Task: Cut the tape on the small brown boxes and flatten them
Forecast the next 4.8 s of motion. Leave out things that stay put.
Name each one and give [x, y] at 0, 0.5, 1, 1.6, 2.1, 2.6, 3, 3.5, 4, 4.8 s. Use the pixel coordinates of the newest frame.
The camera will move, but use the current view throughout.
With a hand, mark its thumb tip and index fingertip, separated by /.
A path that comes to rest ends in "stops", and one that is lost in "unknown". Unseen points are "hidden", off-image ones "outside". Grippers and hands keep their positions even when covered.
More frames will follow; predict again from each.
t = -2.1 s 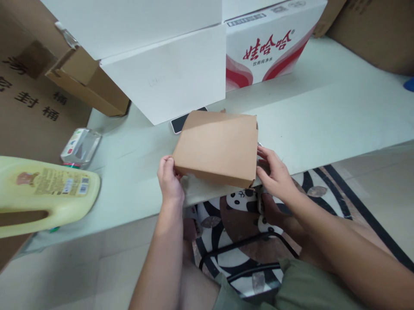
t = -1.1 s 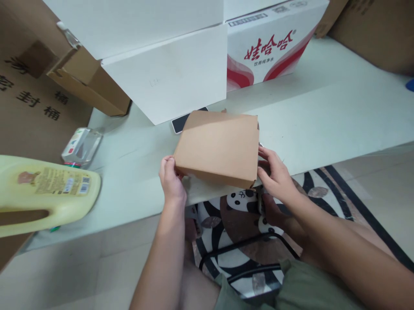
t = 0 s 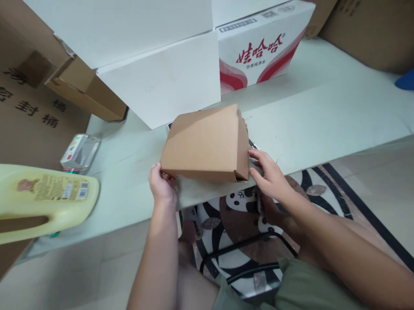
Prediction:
small brown cardboard box: [207, 145] [207, 141] [232, 129] [210, 124] [217, 125] [242, 123] [246, 123] [247, 111] [248, 110] [244, 113]
white utility knife: [253, 146] [253, 146] [253, 146] [253, 146] [263, 153] [279, 157] [306, 148] [284, 165] [290, 161] [266, 168]
left hand: [158, 163]/[162, 169] [162, 163]/[156, 156] [191, 163]/[196, 158] [227, 177]/[182, 153] [229, 176]/[186, 153] [235, 178]/[201, 158] [239, 157]/[249, 137] [232, 148]/[245, 128] [239, 151]/[246, 127] [235, 151]/[244, 129]
right hand: [250, 169]/[245, 151] [244, 173]/[237, 156] [240, 184]/[236, 159] [231, 192]/[230, 158] [266, 162]/[265, 148] [277, 165]/[270, 146] [289, 166]/[276, 158] [266, 182]/[266, 177] [267, 174]/[255, 175] [251, 176]/[246, 182]

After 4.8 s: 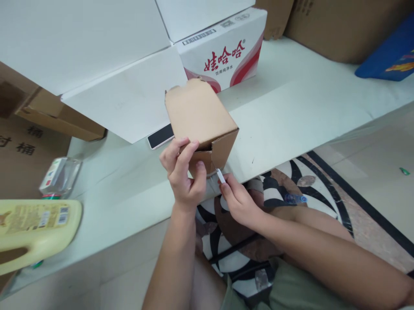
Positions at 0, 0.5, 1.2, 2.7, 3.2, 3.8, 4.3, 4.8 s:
white utility knife: [221, 177] [219, 183] [218, 187] [220, 198] [220, 198] [210, 199] [210, 200] [235, 178]
left hand: [197, 162]/[198, 142] [195, 164]/[197, 144] [194, 164]/[196, 145] [193, 162]/[192, 144] stops
right hand: [222, 182]/[220, 189] [218, 188]/[219, 199] [217, 192]/[219, 203] [216, 197]/[219, 206] [217, 197]/[219, 207] [213, 206]/[218, 214] [215, 204]/[218, 211] [241, 182]/[242, 185]

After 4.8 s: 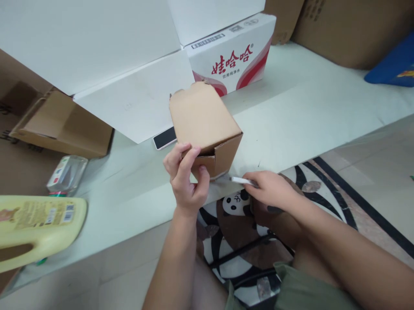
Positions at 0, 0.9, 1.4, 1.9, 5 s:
small brown cardboard box: [205, 127] [205, 129] [177, 136] [187, 140] [220, 137]
white utility knife: [241, 181] [264, 157] [264, 157] [264, 157] [265, 162]
left hand: [199, 167]/[200, 147] [199, 167]/[200, 147] [143, 175]/[140, 167] [137, 163]/[152, 160] [203, 193]/[196, 167]
right hand: [246, 185]/[247, 188] [235, 182]/[229, 161] [232, 184]/[226, 167] [232, 182]/[226, 162] [272, 142]/[259, 155]

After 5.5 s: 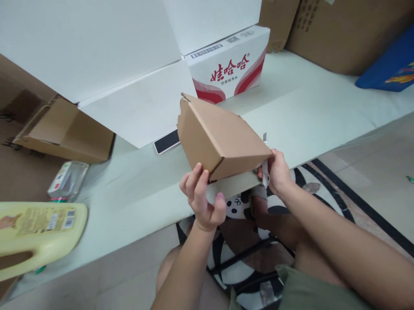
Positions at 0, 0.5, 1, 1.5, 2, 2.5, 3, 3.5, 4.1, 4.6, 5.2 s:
small brown cardboard box: [220, 138] [215, 142] [208, 145] [206, 145] [206, 141] [205, 137] [195, 141] [205, 155] [218, 175] [226, 150] [223, 150]
white utility knife: [265, 164] [260, 163] [257, 163] [245, 174] [239, 172] [246, 169] [253, 167] [258, 158] hidden hidden hidden
left hand: [217, 193]/[206, 172] [190, 171]/[177, 167] [184, 167]/[173, 162] [182, 167]/[171, 164] [185, 168]/[172, 163] [187, 169]/[172, 163] [170, 167]/[159, 164] [165, 167]/[156, 165] [177, 165]/[174, 164] [182, 163]/[184, 162] [183, 164]/[180, 161]
right hand: [270, 147]/[260, 158] [259, 150]/[254, 157] [257, 155]/[248, 152] [241, 178]/[238, 173] [240, 174]/[246, 182] [245, 169]/[250, 180] [252, 168]/[254, 177] [253, 163]/[251, 151] [262, 170]/[252, 160] [254, 166]/[249, 159] [252, 167]/[246, 160]

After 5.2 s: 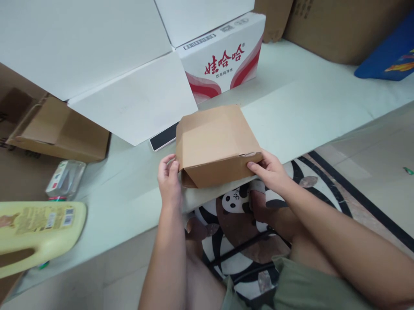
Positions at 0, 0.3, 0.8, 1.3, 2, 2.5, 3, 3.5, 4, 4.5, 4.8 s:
small brown cardboard box: [217, 146] [213, 146] [211, 146] [210, 146] [211, 144] [211, 139] [213, 139] [213, 140] [212, 141] stops
left hand: [177, 160]/[174, 157] [175, 161]/[170, 159] [174, 162]/[169, 162] stops
right hand: [246, 162]/[241, 155] [245, 163]/[238, 155] [245, 163]/[237, 156] [244, 165]/[235, 159] [246, 161]/[235, 157] [248, 160]/[236, 155] [249, 157]/[249, 170] [247, 160]/[256, 172] [246, 163]/[246, 171] [245, 167]/[238, 167] [246, 164]/[241, 170]

